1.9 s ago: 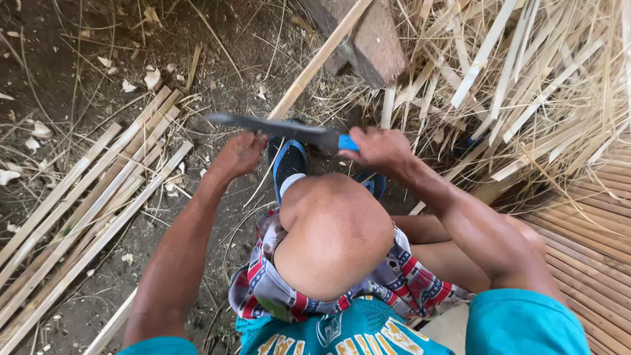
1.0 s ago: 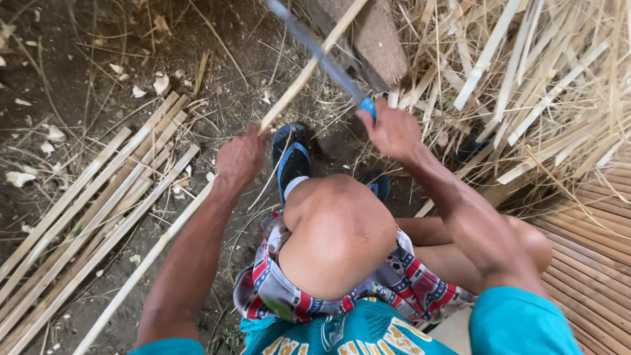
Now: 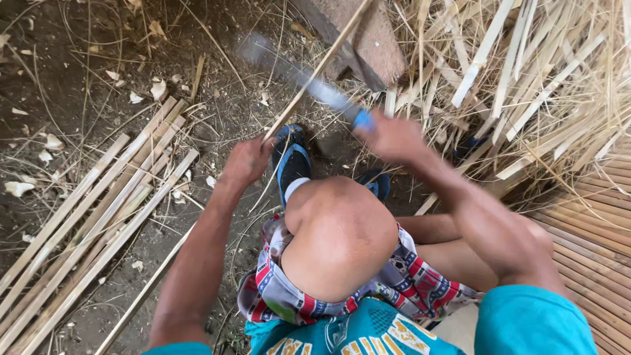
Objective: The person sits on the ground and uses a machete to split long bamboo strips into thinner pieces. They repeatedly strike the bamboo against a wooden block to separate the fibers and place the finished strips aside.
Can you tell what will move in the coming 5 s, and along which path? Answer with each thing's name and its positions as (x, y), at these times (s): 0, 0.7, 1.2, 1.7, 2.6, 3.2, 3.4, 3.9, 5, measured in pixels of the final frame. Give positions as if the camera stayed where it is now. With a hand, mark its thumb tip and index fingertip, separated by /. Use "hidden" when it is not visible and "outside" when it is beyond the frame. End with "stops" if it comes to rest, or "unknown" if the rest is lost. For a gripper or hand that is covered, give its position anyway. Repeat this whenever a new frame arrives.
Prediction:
blue-handled machete: (315, 87) (411, 38) (377, 46) (359, 56) (300, 132) (388, 47) (303, 126) (448, 34) (323, 101)
long bamboo strip: (245, 166) (262, 162) (231, 171) (235, 162) (229, 174) (223, 173) (236, 167) (233, 176) (245, 161)
left hand: (270, 141)/(263, 149) (301, 104)/(292, 94) (264, 142)/(256, 129) (306, 95)/(307, 96) (250, 147)/(253, 135) (254, 152)/(242, 150) (264, 144)/(264, 144) (252, 161)/(245, 162) (295, 117)/(286, 114)
right hand: (368, 119)/(385, 123) (419, 73)/(432, 82) (396, 80)/(410, 85) (381, 105)/(398, 101) (356, 140)/(374, 129) (406, 94)/(419, 99) (360, 140)/(377, 131) (433, 72)/(436, 88) (379, 120)/(395, 124)

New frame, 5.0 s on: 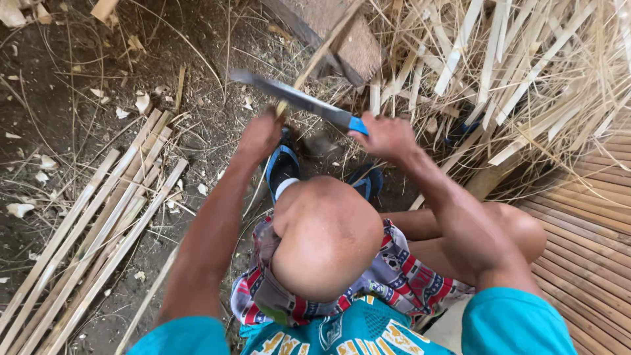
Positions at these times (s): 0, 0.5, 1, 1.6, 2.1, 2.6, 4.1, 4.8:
blue-handled machete: (308, 103) (358, 59) (312, 107) (398, 40) (301, 109) (391, 40) (341, 54) (346, 52)
left hand: (281, 120)/(272, 118) (292, 106)/(288, 91) (259, 148)/(255, 148) (244, 164)/(243, 172) (260, 142)/(255, 144) (252, 159)/(248, 159) (254, 152)/(252, 144) (255, 147)/(249, 144)
right hand: (364, 118)/(381, 121) (374, 112)/(388, 115) (376, 116)/(387, 116) (411, 87)/(418, 81) (347, 135)/(366, 129) (400, 93)/(411, 95) (375, 106)/(391, 105) (372, 117)/(388, 112)

